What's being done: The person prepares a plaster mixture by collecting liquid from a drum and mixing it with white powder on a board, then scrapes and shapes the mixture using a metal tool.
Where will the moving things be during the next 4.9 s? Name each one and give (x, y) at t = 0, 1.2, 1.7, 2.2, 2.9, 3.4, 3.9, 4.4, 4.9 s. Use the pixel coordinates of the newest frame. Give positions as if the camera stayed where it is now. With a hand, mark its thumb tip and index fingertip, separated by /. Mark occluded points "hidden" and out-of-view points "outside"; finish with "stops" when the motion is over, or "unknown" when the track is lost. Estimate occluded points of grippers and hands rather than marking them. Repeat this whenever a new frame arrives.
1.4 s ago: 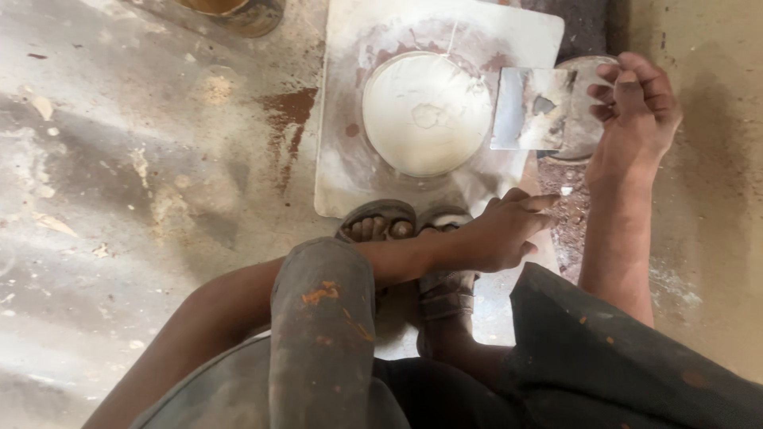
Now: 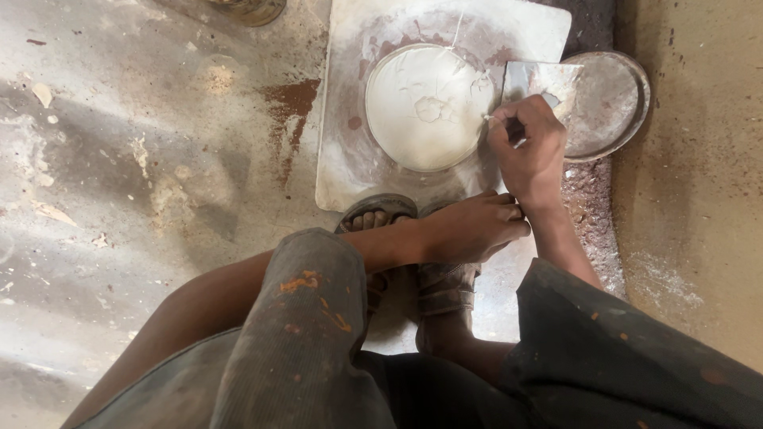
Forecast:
right hand: (501, 119)/(500, 122) (481, 93)/(478, 74) (492, 91)/(491, 93) (486, 89)/(489, 78) (550, 119)/(543, 125) (480, 92)/(479, 69) (486, 80)/(481, 80) (496, 93)/(496, 90) (482, 97)/(477, 85)

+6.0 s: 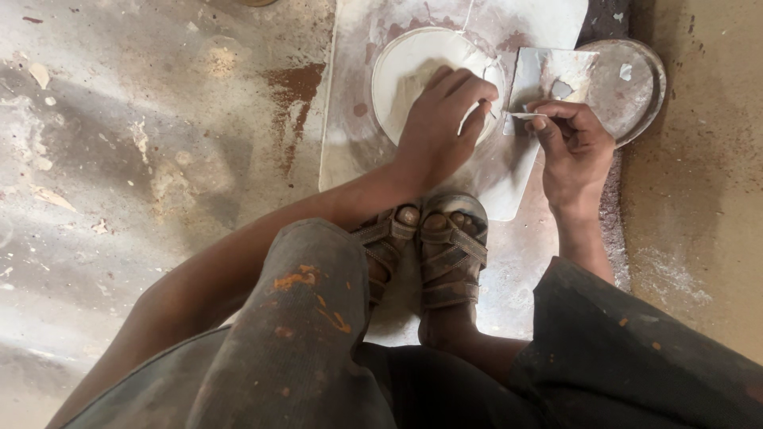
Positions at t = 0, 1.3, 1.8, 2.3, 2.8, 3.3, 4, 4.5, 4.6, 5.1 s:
small white plaster lump: (486, 105) (502, 100) (508, 110) (512, 110) (516, 111) (512, 120) (514, 105) (528, 110) (529, 109) (521, 113)
left hand: (484, 107)/(489, 100) (494, 110)/(501, 88) (511, 113)/(504, 104) (508, 122)/(515, 111) (499, 122)/(515, 107) (519, 107)/(517, 95) (512, 97)/(508, 85) (517, 109)/(515, 96) stops
right hand: (533, 118)/(535, 110) (514, 107)/(515, 102) (520, 112)/(521, 112) (519, 129)/(522, 107) (525, 121)/(525, 112) (517, 121)/(521, 118) (616, 129)/(629, 117) (523, 123)/(540, 103) (524, 120)/(541, 101) (530, 117)/(539, 111)

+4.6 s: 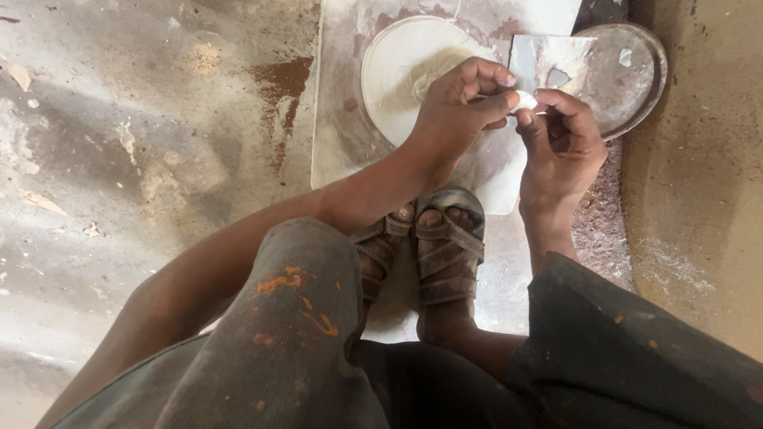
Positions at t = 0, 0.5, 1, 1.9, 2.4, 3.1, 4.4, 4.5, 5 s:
flat metal scraper: (552, 70) (552, 70) (552, 70) (559, 85) (600, 75) (554, 112) (562, 113) (567, 114) (566, 119)
small white plaster lump: (525, 100) (516, 104) (514, 84) (519, 30) stops
left hand: (513, 98)/(510, 85) (513, 103)/(509, 85) (510, 83)/(506, 65) (493, 84)/(522, 42) (460, 46)/(475, 11) (391, 103)/(399, 56) (477, 138)/(488, 112) (480, 139)/(493, 115) (487, 126)/(483, 129)
right hand: (519, 112)/(537, 92) (525, 108)/(535, 102) (634, 126)/(641, 121) (557, 95)/(593, 65) (605, 92)/(598, 95) (572, 133)/(605, 124) stops

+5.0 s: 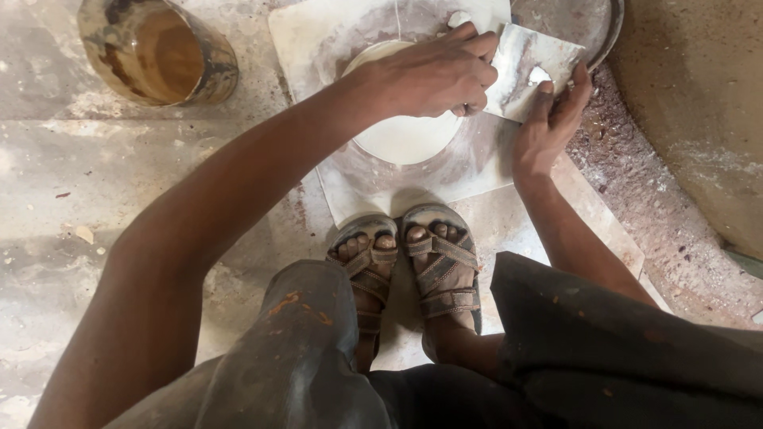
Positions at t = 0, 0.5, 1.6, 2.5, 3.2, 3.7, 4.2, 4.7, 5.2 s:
flat metal scraper: (533, 75) (536, 73) (542, 79) (583, 90) (495, 135) (471, 131) (452, 146) (414, 178) (414, 178)
squarish white plaster chunk: hidden hidden hidden (483, 36) (451, 50) stops
left hand: (465, 110)/(462, 114) (473, 101)/(468, 109) (473, 97)/(470, 93) (499, 49)/(500, 39) (428, 124)/(427, 96) (395, 99)/(381, 60) (422, 135)/(420, 110) (412, 133)/(412, 105) (408, 138)/(416, 113)
right hand: (548, 85)/(576, 61) (549, 84)/(571, 60) (547, 82)/(569, 61) (594, 109)/(616, 106) (510, 134)/(518, 142) (495, 131)/(507, 148) (497, 126)/(528, 99) (440, 153)/(455, 84) (467, 134)/(481, 102)

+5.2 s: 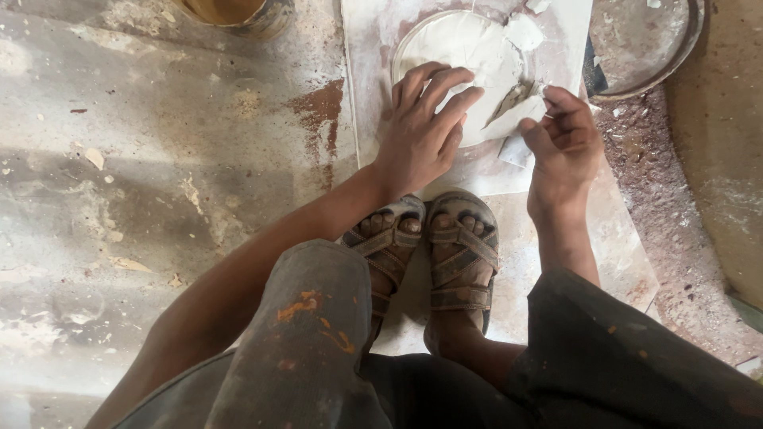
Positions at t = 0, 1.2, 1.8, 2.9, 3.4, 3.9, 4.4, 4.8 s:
long white plaster slice: (515, 116) (487, 94) (490, 102) (471, 104) (472, 101) (480, 106) (486, 119) (488, 116)
left hand: (460, 118)/(477, 91) (487, 110)/(479, 57) (486, 116)/(479, 66) (470, 117)/(456, 70) (472, 114)/(457, 81) (483, 124)/(468, 78) (484, 138)/(478, 86) (483, 147)/(484, 88)
right hand: (522, 126)/(545, 94) (491, 136)/(498, 133) (499, 133)/(499, 138) (676, 113)/(722, 100) (482, 143)/(491, 137) (503, 130)/(513, 137) (598, 109)/(592, 118) (634, 120)/(638, 101)

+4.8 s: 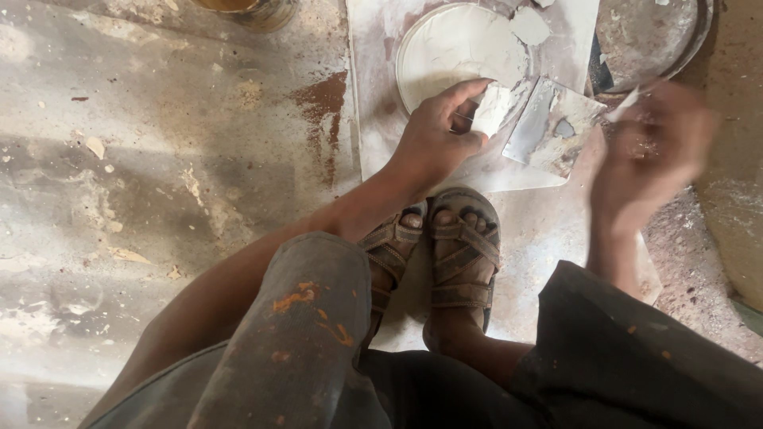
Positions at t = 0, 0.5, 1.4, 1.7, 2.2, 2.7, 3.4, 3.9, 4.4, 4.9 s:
long white plaster slice: (492, 108) (497, 120) (480, 137) (483, 131) (486, 128) (491, 134) (492, 122) (499, 122) stops
left hand: (486, 140)/(489, 80) (487, 146)/(501, 100) (488, 141)/(493, 123) (489, 138)/(492, 122) (493, 139)/(493, 121) (494, 136)/(493, 122) (487, 120)/(483, 102) (490, 120)/(486, 110) (494, 135)/(480, 118) (493, 133)/(477, 116)
right hand: (641, 115)/(645, 96) (510, 125)/(518, 105) (499, 132)/(505, 131) (509, 131)/(509, 134) (497, 129)/(503, 120) (511, 123)/(518, 127) (664, 101)/(659, 101) (495, 138)/(519, 119) (512, 129)/(520, 131) (525, 122)/(529, 130)

